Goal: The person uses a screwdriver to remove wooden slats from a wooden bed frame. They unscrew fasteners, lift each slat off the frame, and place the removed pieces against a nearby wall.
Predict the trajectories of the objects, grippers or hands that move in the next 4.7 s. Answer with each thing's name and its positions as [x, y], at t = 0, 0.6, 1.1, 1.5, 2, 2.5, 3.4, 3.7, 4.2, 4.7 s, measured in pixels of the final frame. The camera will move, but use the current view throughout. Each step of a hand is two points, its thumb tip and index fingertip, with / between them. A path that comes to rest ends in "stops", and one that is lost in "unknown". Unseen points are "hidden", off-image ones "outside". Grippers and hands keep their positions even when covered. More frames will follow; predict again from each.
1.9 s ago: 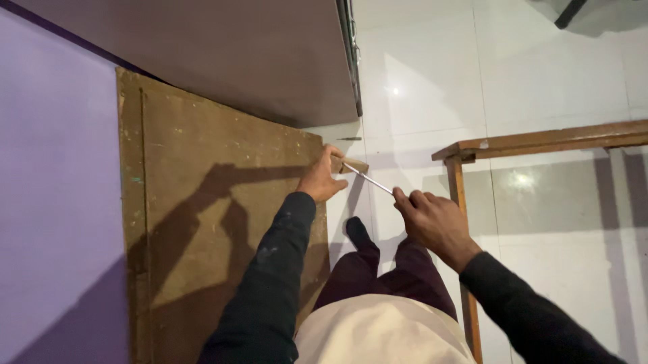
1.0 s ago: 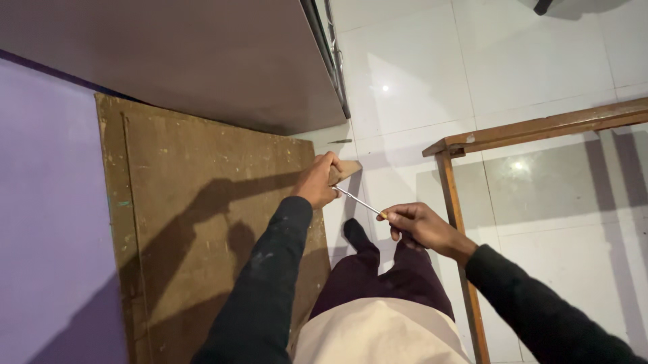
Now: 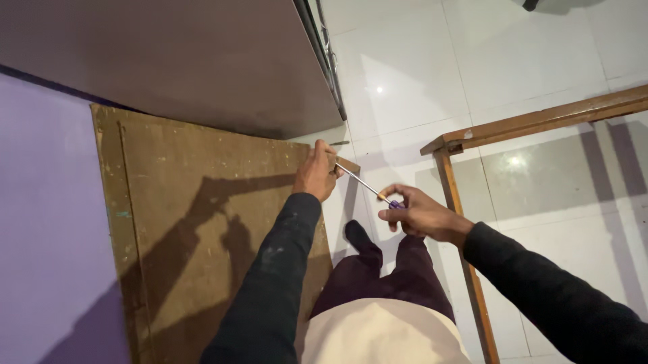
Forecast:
purple-handled screwdriver: [381, 197] [382, 192] [390, 186] [383, 187] [361, 167] [361, 159] [391, 138] [438, 142] [576, 221] outside
wooden bed slat: [344, 166] [347, 162] [346, 147] [344, 160] [349, 152] [347, 145] [366, 122] stops
left hand: [340, 169]/[329, 151] [347, 168]/[332, 148] [354, 148]/[336, 132] [346, 144]/[324, 131] [333, 137]/[330, 107] [331, 137]/[323, 95] [371, 116]/[348, 91] [420, 133]/[414, 129] [571, 243]/[569, 225] outside
right hand: [384, 213]/[382, 204] [392, 188]/[380, 198] [397, 188]/[386, 194] [389, 190]/[382, 196] [365, 169]/[361, 177] [365, 162]/[359, 166] [400, 150]/[390, 141] [455, 155]/[433, 154] [581, 250]/[564, 232] outside

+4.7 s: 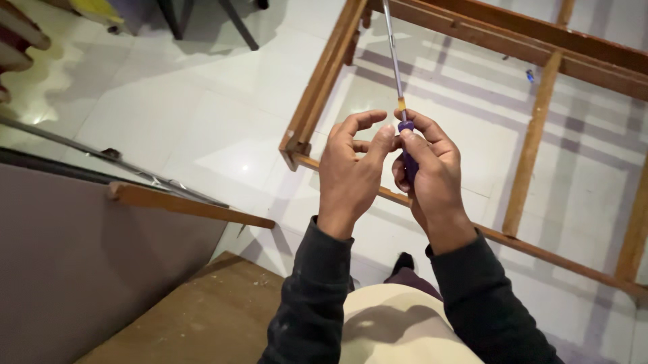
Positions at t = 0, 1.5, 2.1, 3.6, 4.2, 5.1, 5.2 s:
purple-handled screwdriver: [401, 103] outside outside outside [622, 177] [566, 207] [568, 210]
wooden bed slat with white paint spots: [533, 144] [533, 144] [533, 144] [533, 144] [533, 144] [503, 167] [503, 167]
left hand: [390, 127]/[382, 115] outside outside outside [562, 158]/[556, 162] [496, 228]/[473, 211] [493, 227]/[475, 211]
right hand: [408, 135]/[398, 117] outside outside outside [630, 182]/[612, 184] [563, 211]/[558, 214] [564, 212]/[559, 216]

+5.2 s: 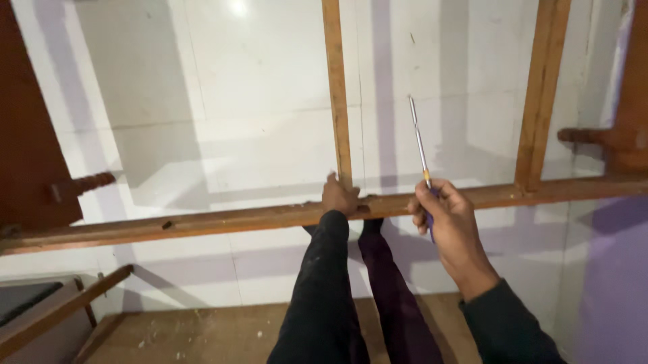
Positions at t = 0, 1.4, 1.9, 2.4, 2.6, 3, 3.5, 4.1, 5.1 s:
purple-handled screwdriver: [426, 174] [567, 236] outside [640, 177] [612, 146] [647, 139] outside [600, 254] hidden
wooden bed slat with white paint spots: [335, 76] [388, 123] [427, 193] [455, 185] [473, 177] [453, 152] [429, 122] [419, 88] [338, 271]
left hand: [360, 187]/[331, 169] [456, 203]/[455, 215] [470, 202]/[510, 217] [561, 355]/outside [570, 330]/[633, 289] [459, 224]/[494, 133] [431, 198]/outside [465, 154]/[490, 77] unknown
right hand: [420, 186]/[415, 193] [512, 278]/[525, 276] outside/[597, 324] [501, 255]/[564, 239] [492, 238]/[541, 212] [620, 147]/[537, 176] outside/[525, 269] [569, 292]/[502, 272] [477, 272]/[529, 188]

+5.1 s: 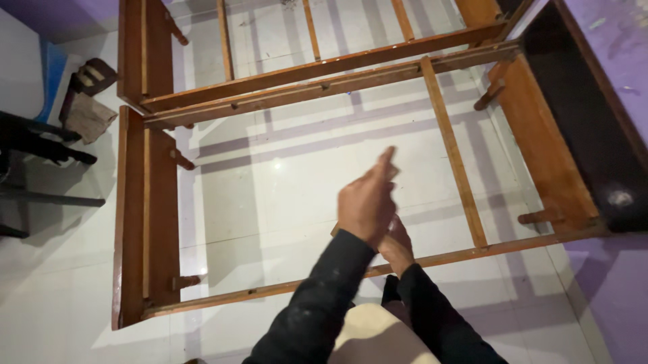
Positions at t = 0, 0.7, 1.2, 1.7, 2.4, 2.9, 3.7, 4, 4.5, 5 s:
purple-handled screwdriver: hidden [442, 175] [467, 110] [578, 52] [568, 114] [488, 151] [310, 241] [243, 262] [199, 267] [194, 304]
wooden bed slat with white paint spots: [337, 229] [431, 197] [377, 131] [358, 44] [396, 80] [290, 138] [101, 253] outside outside outside
left hand: [388, 185]/[392, 146] [426, 206]/[411, 192] [254, 153]/[272, 139] [293, 94]/[270, 64] [357, 141]/[322, 100] [269, 193]/[239, 150] [30, 324]/[40, 278] outside outside outside
right hand: [362, 221]/[379, 212] [424, 183]/[420, 194] [472, 142]/[431, 131] outside/[550, 20] [645, 56]/[569, 46] [535, 90]/[486, 92] [319, 204]/[298, 182] [234, 224]/[223, 216] [181, 226]/[172, 249] [196, 316]/[207, 313]

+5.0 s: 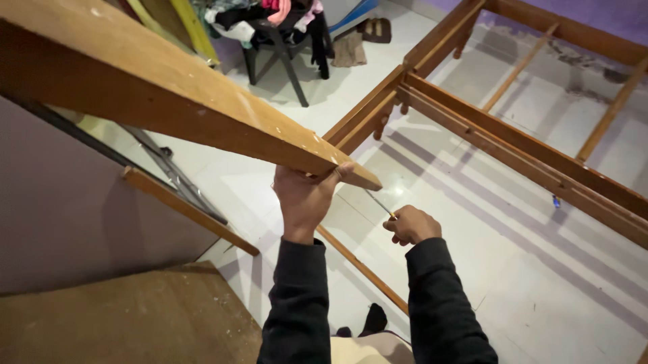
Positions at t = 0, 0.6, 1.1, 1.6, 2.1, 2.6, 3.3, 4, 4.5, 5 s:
purple-handled screwdriver: [392, 215] [362, 168] [248, 177] [240, 150] [223, 134] [235, 159] [239, 164] [198, 165] [174, 168] [164, 171]
wooden bed slat: [194, 212] [194, 212] [194, 212] [194, 212] [194, 212] [194, 212] [194, 212] [118, 134] [98, 142] [76, 140]
wooden bed slat with white paint spots: [289, 145] [265, 158] [250, 166] [221, 154] [228, 164] [236, 172] [222, 160] [187, 165] [163, 169] [154, 171]
left hand: [349, 164]/[320, 148] [307, 201]/[280, 171] [274, 222]/[256, 190] [233, 192]/[219, 159] [198, 137]/[202, 124] [205, 149]/[216, 141] [209, 159]/[215, 147] [184, 180]/[184, 155] [158, 187]/[142, 161] [148, 187]/[124, 163]
right hand: [387, 223]/[390, 229] [346, 166]/[336, 171] [193, 198]/[220, 150] [200, 166]/[218, 146] [218, 175]/[223, 158] [229, 184]/[233, 167] [235, 174]/[231, 158] [190, 166]/[193, 164] [162, 168]/[169, 168] [148, 171]/[162, 171]

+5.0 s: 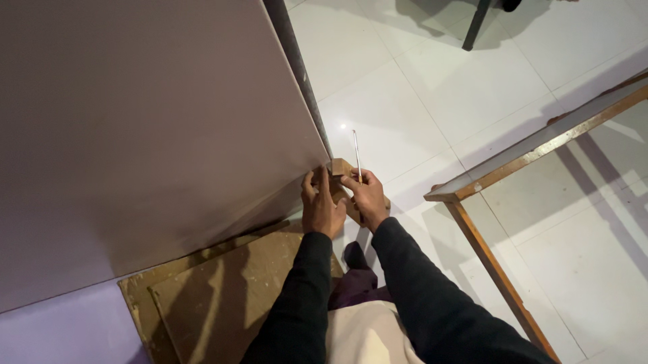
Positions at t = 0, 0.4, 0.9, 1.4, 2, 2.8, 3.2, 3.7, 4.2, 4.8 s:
purple-handled screwdriver: [359, 178] [356, 168] [385, 176] [433, 196] [443, 163] [489, 110] [516, 75] [602, 20] outside outside
wooden bed slat: [338, 192] [334, 191] [357, 203] [370, 203] [384, 191] [397, 164] [403, 151] [437, 84] [467, 74] [457, 96]
wooden bed slat with white paint spots: [346, 174] [343, 171] [373, 183] [425, 201] [431, 167] [467, 116] [493, 83] [571, 24] [619, 10] [632, 42]
left hand: [343, 202]/[321, 164] [332, 198]/[317, 164] [361, 207]/[358, 174] [405, 217]/[389, 182] [411, 177]/[406, 167] [436, 121]/[433, 106] [458, 98]/[453, 85] [513, 24]/[511, 2] outside [581, 24]/[578, 2]
right hand: [344, 178]/[351, 172] [334, 182]/[349, 158] [364, 189]/[379, 167] [413, 211]/[426, 189] [419, 177]/[438, 157] [464, 113]/[487, 105] [492, 74]/[514, 65] [567, 18]/[601, 9] [618, 4]/outside [644, 25]/outside

